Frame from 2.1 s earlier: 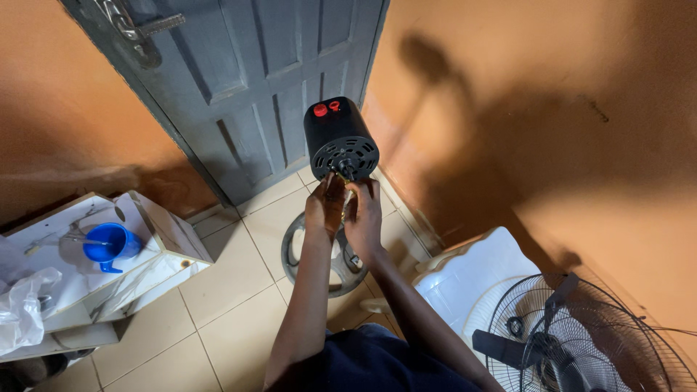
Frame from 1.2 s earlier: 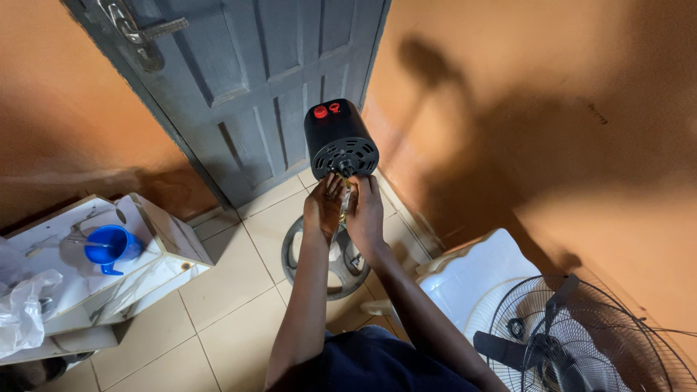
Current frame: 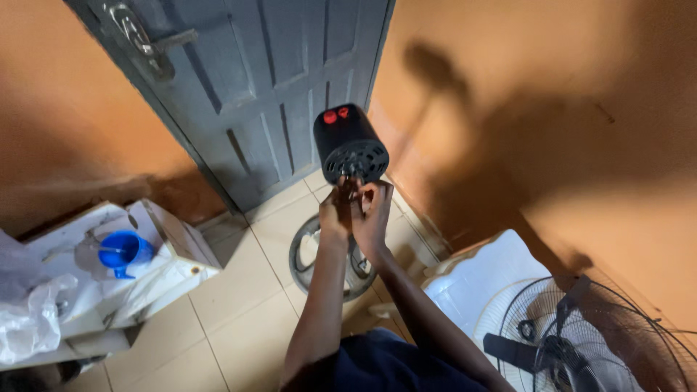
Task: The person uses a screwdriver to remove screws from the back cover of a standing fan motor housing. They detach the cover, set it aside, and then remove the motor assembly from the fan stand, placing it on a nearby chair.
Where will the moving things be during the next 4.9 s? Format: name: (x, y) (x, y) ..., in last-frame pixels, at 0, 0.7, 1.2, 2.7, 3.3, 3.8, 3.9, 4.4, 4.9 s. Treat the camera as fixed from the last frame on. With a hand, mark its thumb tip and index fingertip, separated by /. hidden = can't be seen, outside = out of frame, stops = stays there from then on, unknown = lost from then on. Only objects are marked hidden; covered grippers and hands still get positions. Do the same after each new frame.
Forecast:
yellow screwdriver: hidden hidden (248, 383) (350, 314) (364, 207) (361, 176) (356, 179) (346, 169) (349, 171)
left hand: (334, 186)/(343, 176) (275, 231)/(290, 228) outside (346, 310)/(347, 303) (340, 207)/(346, 208) (343, 161)/(350, 165) (339, 162)/(347, 165) (326, 160)/(340, 157) (325, 161)/(338, 159)
right hand: (356, 196)/(362, 189) (366, 274)/(365, 274) (329, 355)/(328, 352) (353, 312)/(350, 303) (371, 213)/(365, 209) (362, 185)/(362, 177) (357, 185)/(357, 178) (349, 185)/(350, 169) (355, 180)/(354, 174)

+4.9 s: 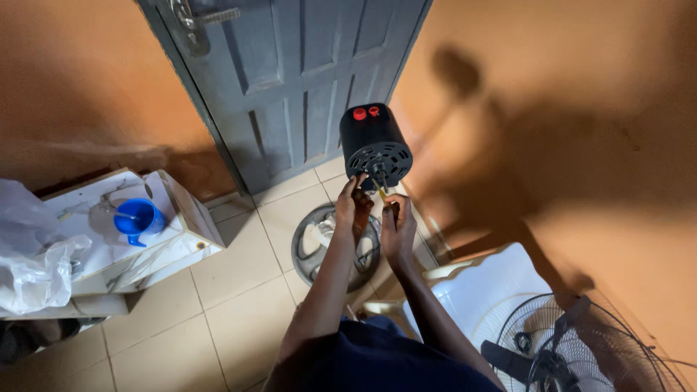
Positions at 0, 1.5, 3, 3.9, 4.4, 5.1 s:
yellow screwdriver: (382, 195) (384, 186) (384, 186) (381, 180) (382, 180) (389, 186)
left hand: (353, 176)/(366, 174) (357, 173)/(367, 169) (355, 173)/(364, 170) (357, 170)/(368, 168) (358, 168)/(367, 166) (366, 165)/(369, 167)
right hand: (388, 205)/(388, 199) (390, 193)/(390, 188) (385, 193)/(388, 184) (389, 192)/(386, 182) (387, 192)/(383, 182) (388, 194)/(392, 181)

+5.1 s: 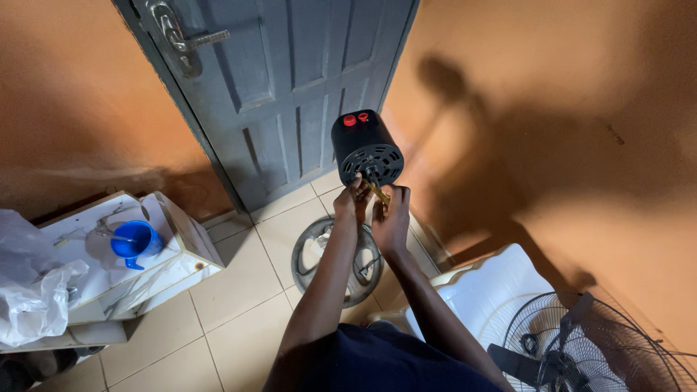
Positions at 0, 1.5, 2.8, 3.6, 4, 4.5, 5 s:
right hand: (378, 202)/(381, 188) (373, 201)/(382, 184) (380, 210)/(374, 195) (377, 196)/(382, 191) (377, 212)/(367, 201) (380, 212)/(374, 204) (374, 212)/(370, 199)

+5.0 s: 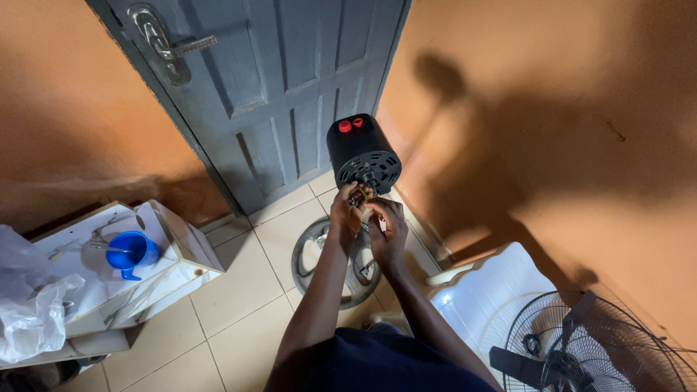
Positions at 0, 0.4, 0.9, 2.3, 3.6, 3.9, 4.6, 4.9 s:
yellow screwdriver: (368, 200) (371, 203) (371, 204) (423, 281) (461, 370) (464, 366) (478, 375) hidden
bunch of small screws: (354, 199) (354, 201) (353, 200) (353, 256) hidden (453, 317) stops
left hand: (352, 183)/(360, 184) (354, 182)/(360, 185) (353, 181)/(358, 184) (355, 247)/(364, 240) (470, 328)/(489, 318) (451, 299)/(452, 278) (394, 277)/(381, 260) (339, 229)/(326, 212)
right hand: (371, 217)/(367, 204) (373, 214)/(372, 202) (370, 214)/(372, 203) (434, 289)/(432, 284) (464, 388)/(466, 381) (463, 385)/(466, 378) (431, 334)/(432, 325) (402, 234)/(413, 212)

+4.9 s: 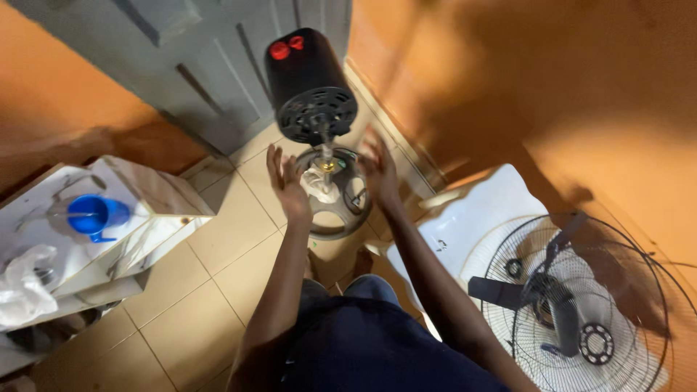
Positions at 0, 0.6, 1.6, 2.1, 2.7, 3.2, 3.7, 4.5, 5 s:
round black vented motor cover: (317, 115) (316, 114) (312, 119) (304, 120) (299, 112) (348, 170) (419, 237) (476, 210) (469, 209)
black fan motor housing: (307, 79) (307, 79) (303, 83) (301, 83) (301, 79) (305, 80) (293, 84) stops
left hand: (286, 165)/(272, 149) (282, 138)/(276, 127) (277, 112)/(288, 116) (276, 106)/(289, 116) (280, 96)/(292, 103) (278, 89)/(290, 103) (254, 138)/(281, 139) (310, 183)/(316, 180) (311, 185)/(317, 180)
right hand: (363, 160)/(372, 133) (344, 134)/(356, 104) (347, 97)/(331, 104) (327, 100)/(355, 101) (278, 133)/(297, 75) (327, 194)/(381, 137) (451, 240)/(444, 237) (470, 211)/(467, 197) (346, 170)/(346, 162)

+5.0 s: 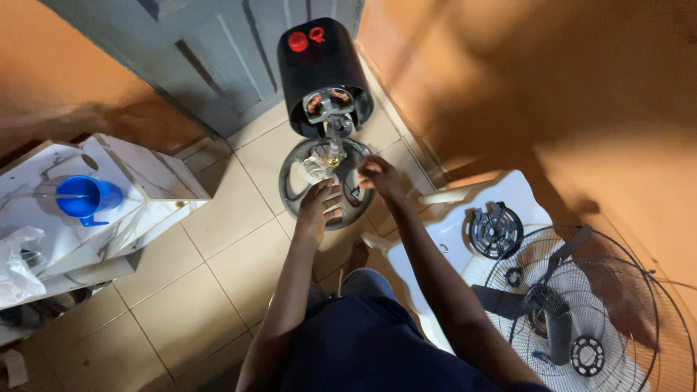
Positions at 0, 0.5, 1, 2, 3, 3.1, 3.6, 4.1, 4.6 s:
black fan motor housing: (323, 77) (333, 85) (318, 79) (361, 142) (330, 140) (330, 142) (335, 141) (340, 143) (341, 139)
solid red knob: (297, 41) (297, 41) (297, 41) (297, 41) (297, 41) (297, 41) (374, 155) (380, 157) (396, 147)
left hand: (327, 186)/(332, 180) (339, 160)/(336, 154) (322, 146)/(336, 151) (318, 151)/(324, 130) (333, 164)/(291, 149) (332, 165)/(295, 144) (338, 160)/(296, 144) (345, 159)/(300, 144) (346, 155)/(305, 139)
right hand: (363, 170)/(363, 161) (339, 152)/(344, 147) (337, 140)/(331, 145) (301, 174)/(320, 159) (354, 197)/(383, 153) (366, 191)/(385, 157) (371, 170)/(376, 148) (380, 175)/(374, 147) (394, 159)/(392, 152)

